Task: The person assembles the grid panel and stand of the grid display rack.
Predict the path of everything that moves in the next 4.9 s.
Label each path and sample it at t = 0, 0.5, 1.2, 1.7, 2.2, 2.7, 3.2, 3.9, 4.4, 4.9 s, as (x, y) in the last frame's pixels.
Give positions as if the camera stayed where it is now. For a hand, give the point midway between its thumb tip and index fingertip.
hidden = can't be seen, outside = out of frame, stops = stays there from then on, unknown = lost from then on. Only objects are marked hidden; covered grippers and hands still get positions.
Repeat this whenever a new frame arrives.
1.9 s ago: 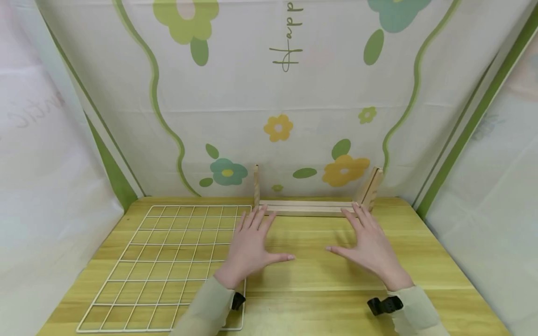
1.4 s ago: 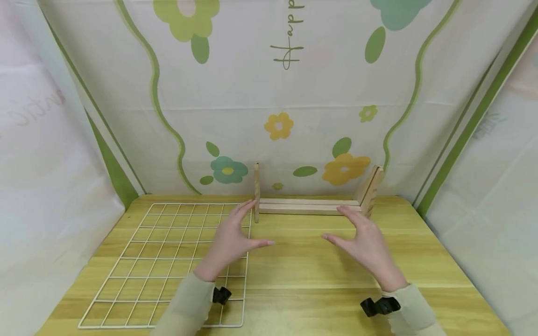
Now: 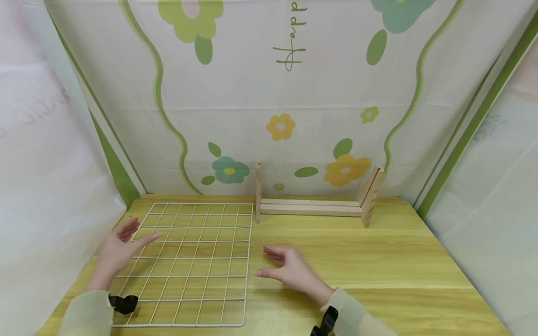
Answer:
white wire grid panel: (188, 251) (188, 251) (188, 250) (188, 250) (187, 248) (187, 243) (182, 236) (173, 224) (169, 218) (166, 213)
left hand: (141, 227) (125, 241) (123, 239) unknown
right hand: (260, 260) (252, 262) (248, 260) (248, 260) (248, 259) (251, 249) (248, 242) (245, 234) (242, 227) (240, 223)

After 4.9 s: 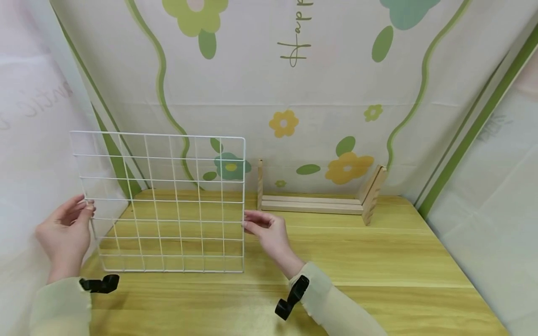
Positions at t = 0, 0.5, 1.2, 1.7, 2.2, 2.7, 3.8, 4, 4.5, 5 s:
left hand: (81, 202) (78, 201) (78, 208) (137, 220) (155, 216) (154, 213) (158, 212) (155, 212) (148, 212) (138, 208)

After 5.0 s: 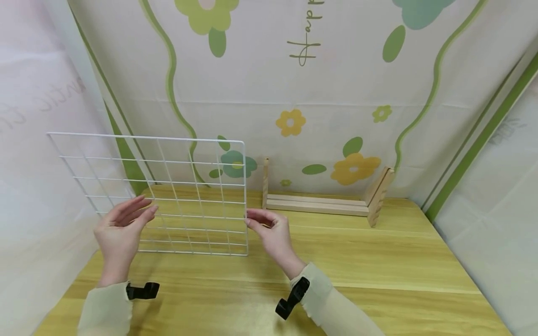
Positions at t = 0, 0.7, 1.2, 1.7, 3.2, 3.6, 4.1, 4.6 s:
right hand: (244, 217) (245, 218) (244, 218) (251, 222) (342, 228) (364, 226) (396, 208) (397, 184)

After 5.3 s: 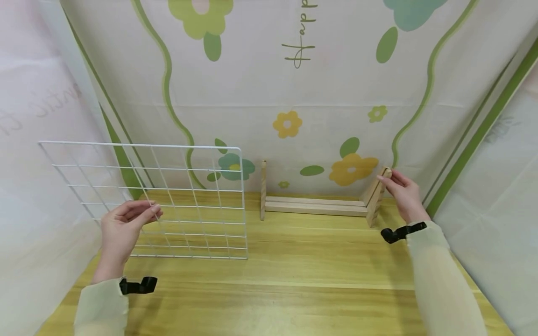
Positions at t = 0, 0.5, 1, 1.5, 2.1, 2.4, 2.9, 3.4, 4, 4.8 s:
wooden slotted stand: (316, 206) (316, 206) (315, 208) (317, 210) (316, 213) (316, 214) (315, 216) (314, 222) (309, 230) (306, 236)
right hand: (388, 172) (385, 172) (389, 175) (392, 180) (395, 186) (395, 188) (396, 191) (398, 195) (388, 200) (387, 202)

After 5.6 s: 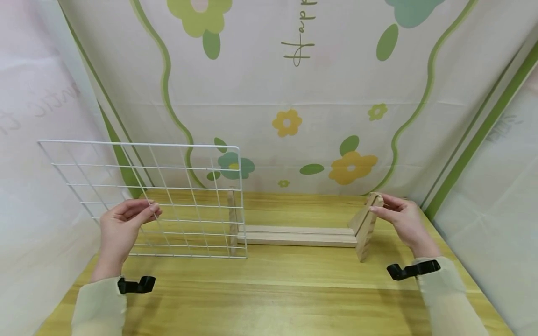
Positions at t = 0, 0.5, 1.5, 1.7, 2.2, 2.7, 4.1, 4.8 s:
white wire grid panel: (164, 211) (162, 217) (179, 220) (183, 220) (187, 221) (201, 219) (238, 211) (258, 192)
wooden slotted stand: (297, 236) (291, 236) (289, 238) (286, 239) (276, 244) stops
left hand: (150, 207) (149, 211) (165, 215) (169, 215) (172, 215) (186, 213) (227, 204) (246, 185)
right hand: (375, 202) (370, 202) (367, 203) (363, 205) (352, 208) (353, 208) (352, 216) (352, 216)

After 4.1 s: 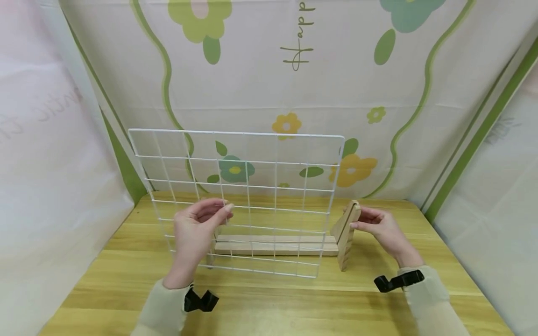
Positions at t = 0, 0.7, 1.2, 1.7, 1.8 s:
white wire grid panel: (238, 214) (257, 194) (264, 177) (273, 164) (274, 163)
left hand: (227, 206) (245, 187) (254, 168) (265, 151) (266, 148)

